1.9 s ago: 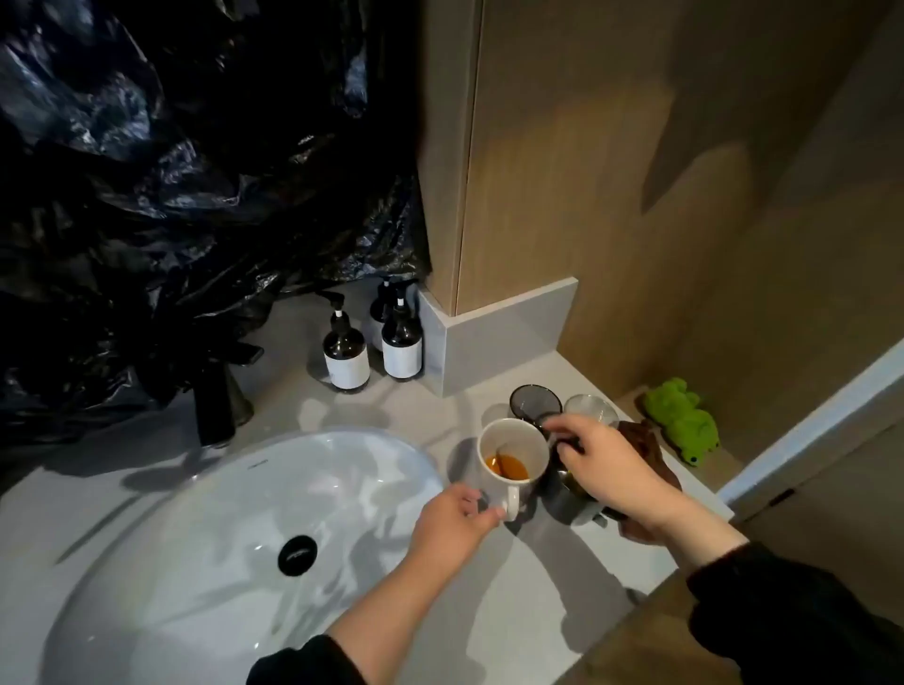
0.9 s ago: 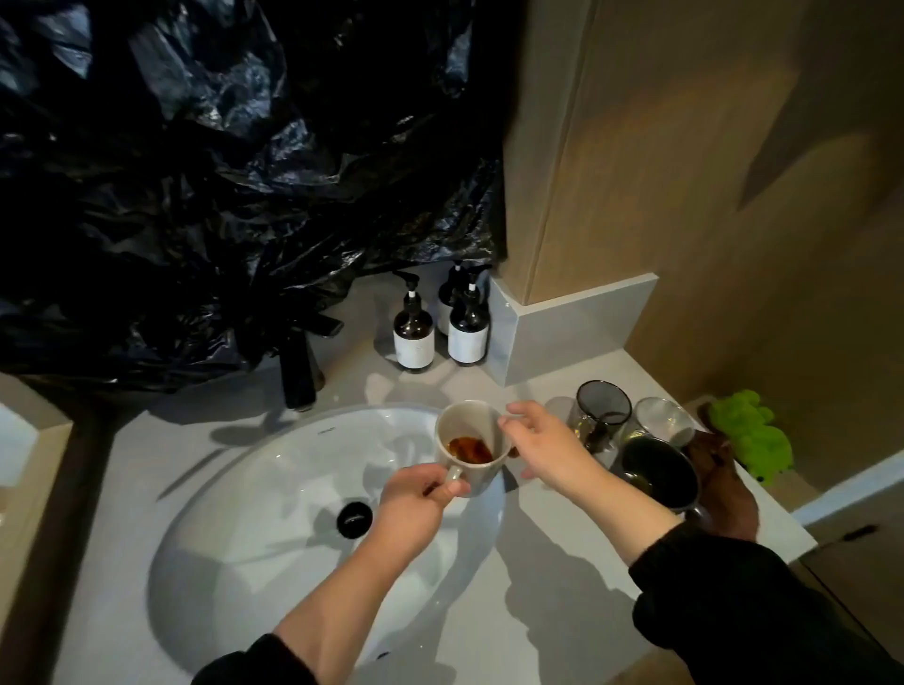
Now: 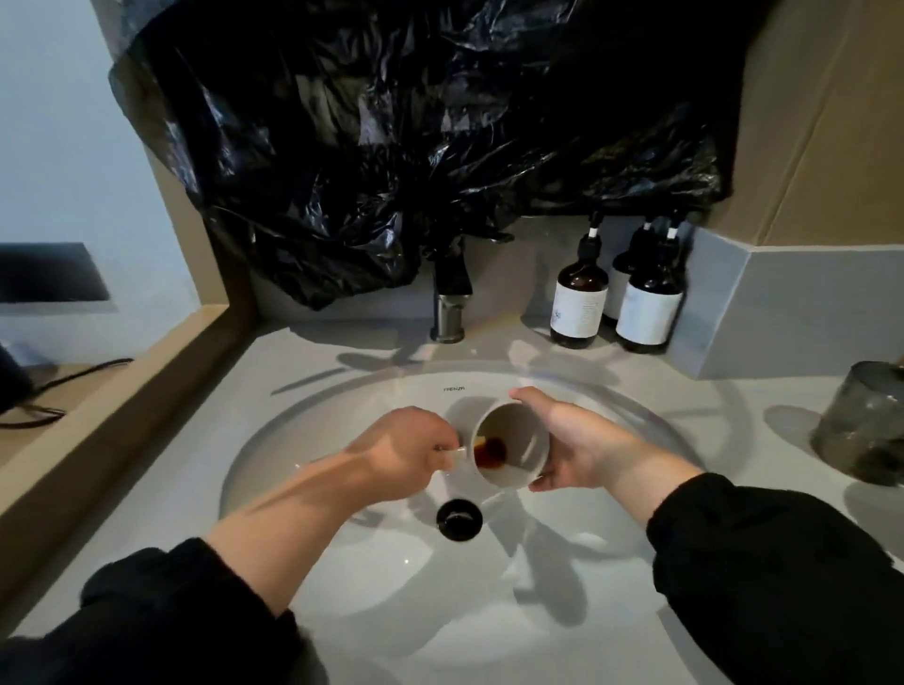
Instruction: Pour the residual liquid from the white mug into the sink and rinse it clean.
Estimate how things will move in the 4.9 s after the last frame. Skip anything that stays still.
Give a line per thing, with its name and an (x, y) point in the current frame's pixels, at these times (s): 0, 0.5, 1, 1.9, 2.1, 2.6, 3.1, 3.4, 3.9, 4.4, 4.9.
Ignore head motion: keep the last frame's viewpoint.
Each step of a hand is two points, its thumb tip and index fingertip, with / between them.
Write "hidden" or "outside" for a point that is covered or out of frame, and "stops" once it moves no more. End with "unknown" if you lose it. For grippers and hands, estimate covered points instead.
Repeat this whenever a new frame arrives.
white ceramic mug: (508, 443) (478, 414) (483, 396) (422, 415) (431, 417) (455, 398) (461, 405) stops
metal faucet lever: (489, 234) (489, 234) (489, 234) (489, 234) (486, 233) (474, 233) (470, 229) stops
left hand: (453, 453)/(459, 461) (399, 437)/(416, 442) (397, 427)/(409, 434) (388, 387)/(399, 394) (392, 397)/(399, 402) (411, 398)/(423, 385) (413, 396)/(426, 401) (414, 391)/(427, 402) (411, 396)/(424, 403) (411, 394)/(421, 403) (417, 406)/(422, 412)
right hand: (501, 391)/(506, 417) (485, 393)/(478, 402) (473, 397)/(490, 365) (499, 269)/(517, 239) (485, 237)/(490, 215) (493, 231)/(488, 222) (499, 226)/(488, 223) (498, 223)/(484, 221) (498, 223)/(486, 225) (501, 220)/(487, 225) (485, 220)/(487, 205)

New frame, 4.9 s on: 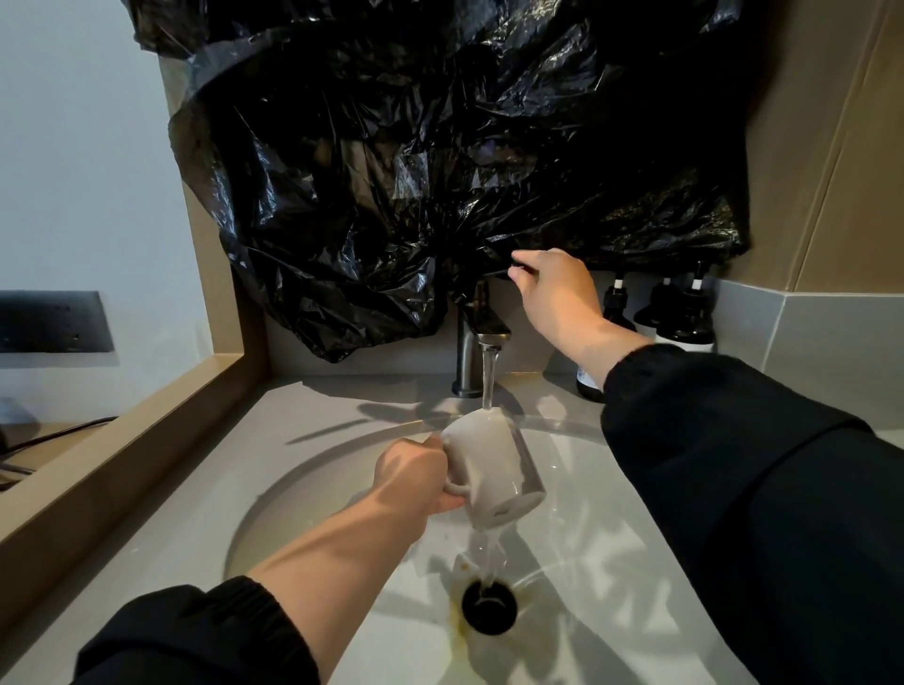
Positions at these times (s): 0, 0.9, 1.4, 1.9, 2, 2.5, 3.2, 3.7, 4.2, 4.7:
white ceramic mug: (493, 468) (525, 447) (527, 446) (501, 431) (499, 445) (507, 453) (498, 429) (484, 444) (482, 446) (499, 431)
left hand: (446, 461)/(454, 466) (476, 427)/(476, 425) (478, 414)/(483, 428) (472, 431)/(477, 445) (468, 434)/(472, 446) (468, 439)/(469, 461) (451, 412)/(474, 415) (438, 418)/(459, 441) (449, 409)/(457, 430) (452, 403)/(468, 431)
right hand: (517, 266)/(516, 254) (512, 475)/(519, 445) (511, 475)/(522, 440) (490, 487)/(506, 396) (491, 478)/(500, 401) (517, 434)/(499, 438) (487, 472)/(502, 379) (482, 487)/(493, 388) (477, 463)/(498, 388) (502, 415)/(521, 412)

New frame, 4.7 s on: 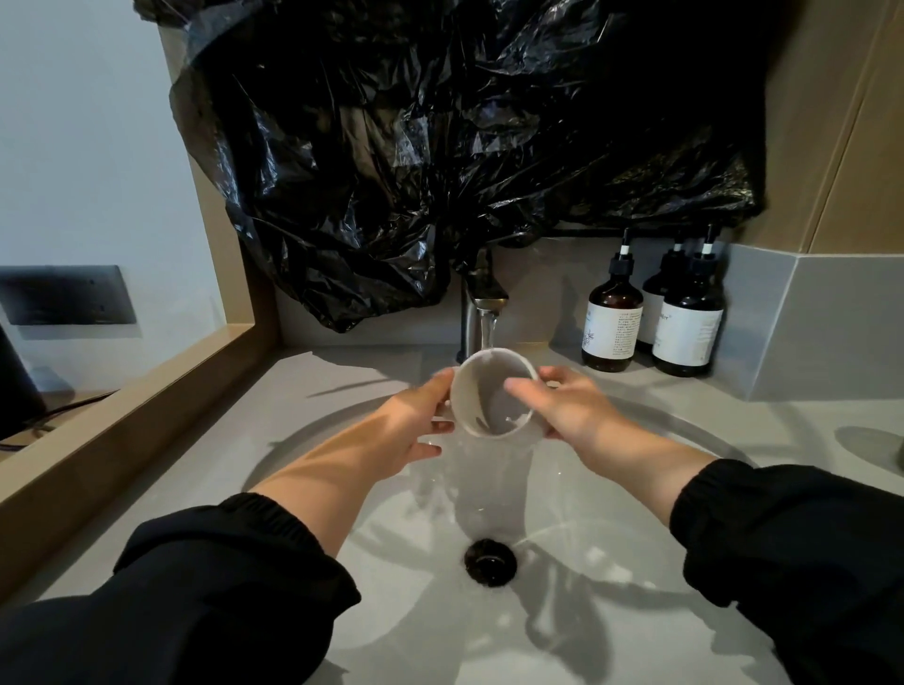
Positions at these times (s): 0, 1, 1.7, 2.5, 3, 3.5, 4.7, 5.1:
white ceramic mug: (499, 397) (504, 424) (488, 434) (505, 426) (528, 411) (516, 423) (489, 406) (498, 419)
left hand: (452, 369)/(470, 396) (451, 386)/(461, 394) (433, 405)/(443, 419) (460, 411)/(468, 426) (478, 410)/(480, 387) (470, 409)/(474, 404) (444, 371)/(448, 392) (441, 388)/(450, 418)
right hand: (501, 380)/(522, 379) (528, 377)/(508, 430) (496, 477)/(511, 368) (509, 405)/(506, 420) (550, 376)/(540, 412) (531, 382)/(525, 414) (482, 421)/(507, 344) (496, 394)/(497, 403)

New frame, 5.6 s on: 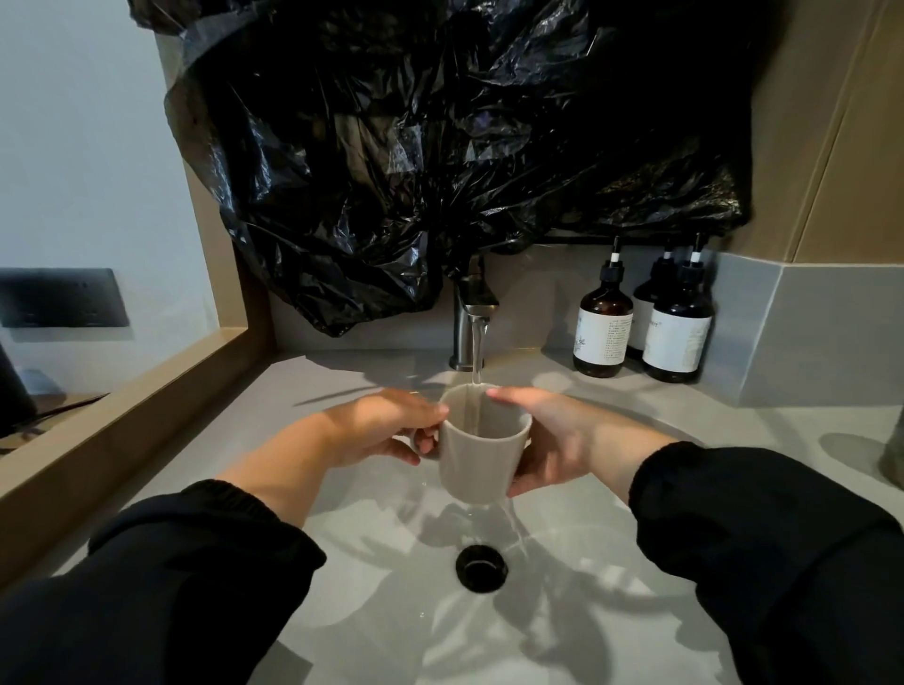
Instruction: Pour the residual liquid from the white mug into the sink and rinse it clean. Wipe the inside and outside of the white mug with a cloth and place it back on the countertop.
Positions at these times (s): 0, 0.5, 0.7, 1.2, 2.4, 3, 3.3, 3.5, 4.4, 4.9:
white ceramic mug: (483, 442) (500, 430) (510, 421) (493, 426) (852, 455) (838, 451) (721, 453) (622, 460) (488, 453) (479, 448)
brown cloth: hidden hidden hidden hidden outside outside outside (856, 396) (588, 520) (580, 508)
left hand: (447, 411)/(443, 438) (461, 393)/(453, 420) (476, 416)/(460, 448) (478, 441)/(468, 451) (776, 396)/(816, 455) (752, 403)/(787, 455) (652, 397)/(667, 438) (561, 401)/(565, 444) (466, 396)/(464, 404) (473, 398)/(516, 439)
right hand: (480, 396)/(485, 434) (523, 389)/(503, 424) (531, 380)/(520, 398) (519, 295)/(507, 230) outside outside outside (829, 354)/(865, 339) (536, 435)/(541, 433) (536, 432)/(531, 427)

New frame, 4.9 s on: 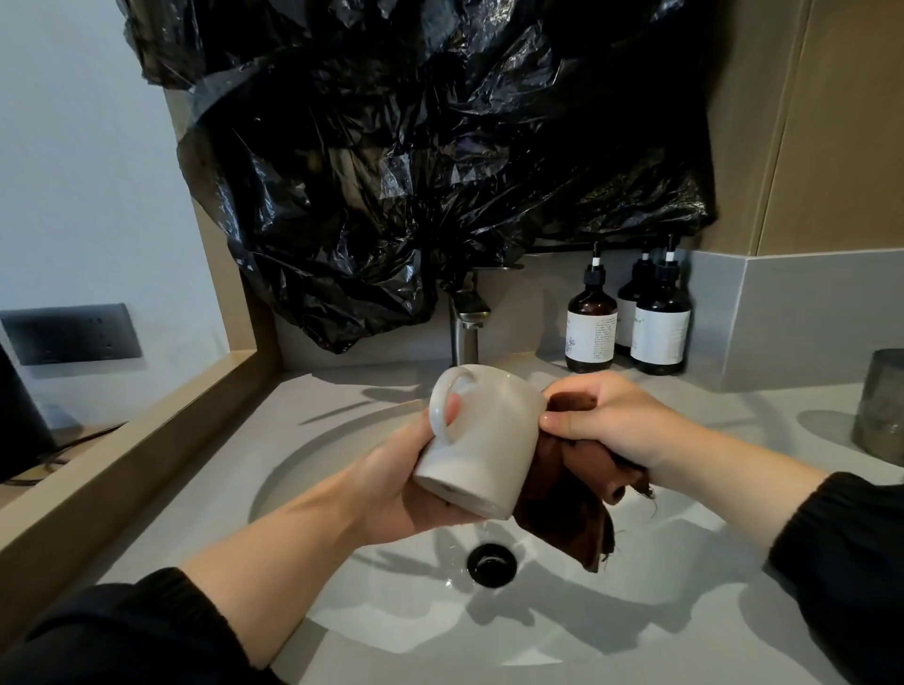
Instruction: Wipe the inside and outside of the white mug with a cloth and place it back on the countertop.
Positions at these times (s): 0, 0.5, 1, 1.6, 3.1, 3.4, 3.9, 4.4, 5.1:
white ceramic mug: (480, 441) (458, 431) (459, 434) (471, 455) (468, 455) (474, 443) (468, 428) (463, 428) (452, 427)
brown cloth: (575, 487) (535, 445) (525, 438) (534, 440) (524, 491) (507, 505) (490, 512) (563, 446) (486, 484)
left hand: (471, 394)/(514, 430) (454, 394)/(479, 418) (457, 391)/(486, 421) (457, 415)/(480, 441) (458, 396)/(492, 439) (452, 398)/(494, 441) (441, 391)/(484, 427) (431, 384)/(462, 414) (443, 382)/(457, 409)
right hand: (531, 424)/(527, 419) (527, 416)/(516, 357) (498, 437)/(501, 382) (523, 432)/(498, 395) (521, 484)/(477, 459) (508, 493)/(469, 475) (505, 504)/(470, 499) (561, 436)/(527, 410) (498, 492)/(469, 465)

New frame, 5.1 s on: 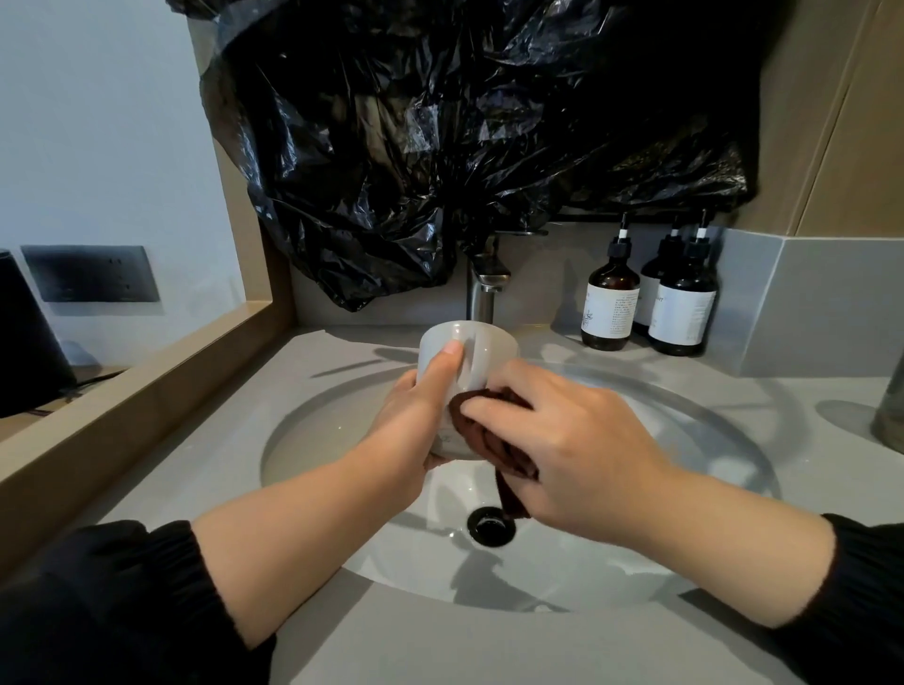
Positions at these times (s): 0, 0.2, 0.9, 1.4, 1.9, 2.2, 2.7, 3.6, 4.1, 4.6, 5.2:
white ceramic mug: (465, 387) (467, 398) (484, 398) (506, 423) (535, 429) (508, 430) (495, 424) (489, 412) (492, 420) (501, 418) (534, 427)
brown cloth: (497, 442) (552, 407) (575, 379) (619, 431) (643, 439) (609, 420) (547, 399) (539, 460) (564, 414) (624, 449) (650, 457)
left hand: (459, 341)/(470, 370) (457, 346)/(463, 375) (471, 346)/(485, 374) (491, 364)/(521, 409) (509, 382)/(535, 407) (498, 378)/(514, 415) (487, 366)/(511, 401) (460, 359)/(502, 405) (473, 364)/(504, 398) (480, 363)/(512, 397) (512, 390)/(520, 427)
right hand: (508, 451)/(481, 423) (544, 397)/(521, 367) (588, 370)/(532, 365) (560, 421)/(535, 379) (579, 415)/(565, 403) (552, 377)/(553, 368) (551, 396)/(522, 363) (526, 453)/(492, 428) (548, 401)/(515, 367) (555, 427)/(540, 383) (567, 428)/(583, 415)

